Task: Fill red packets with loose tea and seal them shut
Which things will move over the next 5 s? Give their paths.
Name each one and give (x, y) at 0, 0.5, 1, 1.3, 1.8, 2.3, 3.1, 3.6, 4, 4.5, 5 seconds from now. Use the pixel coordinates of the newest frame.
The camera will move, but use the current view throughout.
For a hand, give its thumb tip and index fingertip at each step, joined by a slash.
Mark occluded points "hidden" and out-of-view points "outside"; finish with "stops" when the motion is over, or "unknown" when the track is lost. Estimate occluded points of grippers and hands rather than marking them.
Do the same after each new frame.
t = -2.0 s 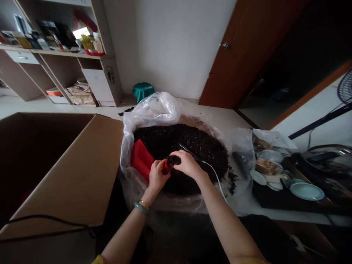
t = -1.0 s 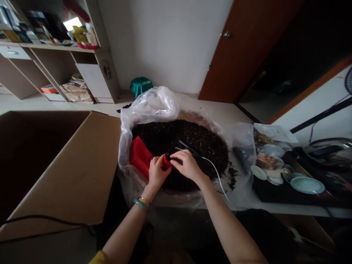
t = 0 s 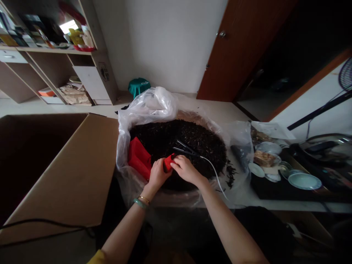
red packet with gold label: (168, 163) (169, 164) (176, 161) (174, 170) (169, 170) (171, 168) (171, 167) (169, 165) (169, 168) (166, 169) (168, 173)
left hand: (169, 169)/(167, 160) (171, 169)/(166, 158) (171, 171)/(170, 169) (173, 171)/(171, 164) (167, 166)/(165, 162) (168, 167)/(169, 163) (170, 168)/(169, 166) (167, 163)/(166, 162) (172, 171)/(169, 163) (172, 173)/(168, 172) (174, 174)/(171, 170)
right hand: (171, 163)/(170, 165) (172, 165)/(173, 166) (184, 155)/(184, 160) (176, 166)/(177, 167) (173, 165)/(174, 166) (176, 166)/(175, 168) (175, 166)/(174, 167) (173, 164)/(172, 161) (175, 167)/(172, 162) (167, 172)/(166, 171) (171, 169)/(168, 166)

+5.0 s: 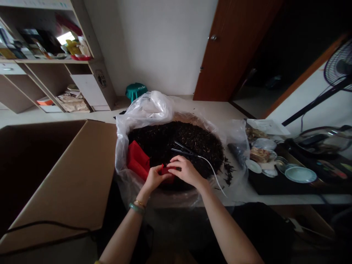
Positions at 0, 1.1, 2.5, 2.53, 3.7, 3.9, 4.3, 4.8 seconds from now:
black handheld heat sealer: (186, 150) (186, 150) (171, 165) (171, 165) (174, 165) (174, 165) (173, 164) (192, 162)
left hand: (172, 174)/(169, 171) (171, 172)/(169, 173) (172, 176)/(170, 172) (172, 176)/(170, 172) (171, 172)/(169, 168) (172, 172)/(169, 169) (171, 171)/(168, 166) (166, 166)/(165, 168)
right hand: (169, 170)/(166, 167) (165, 167)/(166, 169) (174, 169)/(169, 163) (174, 168)/(169, 163) (172, 169)/(169, 161) (171, 169)/(167, 163) (172, 167)/(169, 159) (176, 163)/(176, 160)

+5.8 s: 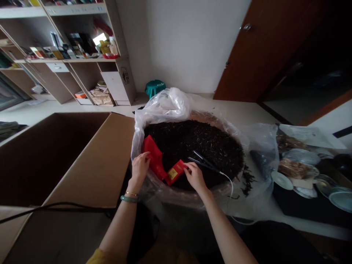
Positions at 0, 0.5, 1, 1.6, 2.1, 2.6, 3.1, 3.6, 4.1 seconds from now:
red packet with gold label: hidden hidden (160, 168) (158, 168) (159, 169) (166, 157) (170, 162) (167, 160) (176, 162)
left hand: (148, 158)/(150, 153) (159, 166)/(154, 162) (160, 170)/(160, 172) (163, 171)/(162, 163) (155, 169)/(158, 163) (154, 168)/(153, 161) (160, 168)/(160, 162) (156, 166)/(154, 159) (170, 168)/(172, 157)
right hand: (185, 168)/(182, 164) (183, 167)/(181, 164) (181, 168)/(179, 166) (179, 170)/(176, 169) (180, 170)/(176, 169) (184, 165)/(184, 155) (181, 162)/(180, 153) (175, 157)/(175, 160) (176, 163)/(181, 168)

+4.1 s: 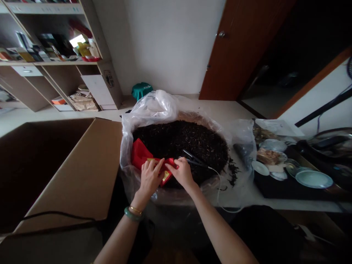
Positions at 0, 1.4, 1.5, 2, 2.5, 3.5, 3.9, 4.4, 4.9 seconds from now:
red packet with gold label: (167, 163) (181, 173) (183, 175) (182, 172) (173, 169) (173, 171) (173, 166) stops
left hand: (161, 169)/(163, 158) (182, 178)/(183, 167) (185, 179)/(187, 169) (181, 176)/(186, 171) (171, 171)/(173, 163) (177, 176)/(174, 164) (174, 171)/(169, 160) stops
right hand: (167, 164)/(172, 169) (181, 168)/(175, 173) (186, 169)/(179, 173) (184, 170)/(178, 174) (175, 168)/(172, 175) (171, 163)/(171, 174) (180, 167)/(180, 164) (184, 188)/(177, 169) (183, 179)/(178, 173)

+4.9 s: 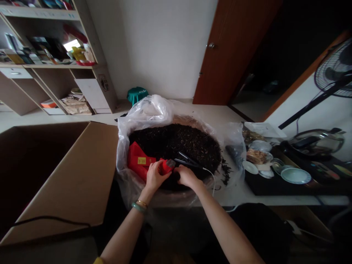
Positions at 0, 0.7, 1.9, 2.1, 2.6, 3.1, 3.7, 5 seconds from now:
red packet with gold label: (167, 166) (165, 167) (160, 171) (160, 168) (162, 167) (168, 167) stops
handful of dark tea leaves: (176, 176) (172, 161) hidden hidden hidden hidden hidden hidden
left hand: (169, 172)/(164, 161) (169, 171)/(163, 161) (165, 170)/(160, 160) (164, 171)/(161, 161) (165, 172)/(163, 161) (172, 176)/(165, 163) (172, 174)/(168, 169) (176, 172)/(171, 167)
right hand: (180, 180)/(174, 175) (171, 166)/(165, 158) (168, 165)/(164, 166) (165, 168)/(160, 169) (164, 168)/(164, 171) (169, 164)/(173, 168) (167, 165)/(172, 171) (172, 163)/(170, 163)

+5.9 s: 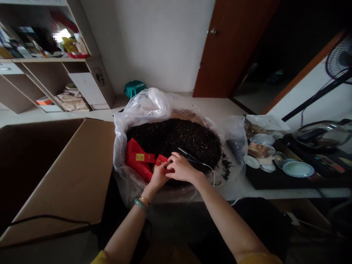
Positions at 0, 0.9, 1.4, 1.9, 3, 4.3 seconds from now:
black handheld heat sealer: (190, 157) (190, 157) (187, 156) (183, 151) (175, 159) (185, 153)
left hand: (171, 174)/(172, 166) (170, 163)/(169, 163) (170, 163)/(168, 161) (172, 164)/(169, 160) (171, 162)/(168, 156) (164, 159)/(164, 160)
right hand: (165, 175)/(167, 175) (168, 160)/(169, 162) (182, 161)/(182, 149) (181, 157)/(179, 147) (173, 162)/(170, 157) (183, 155)/(182, 148)

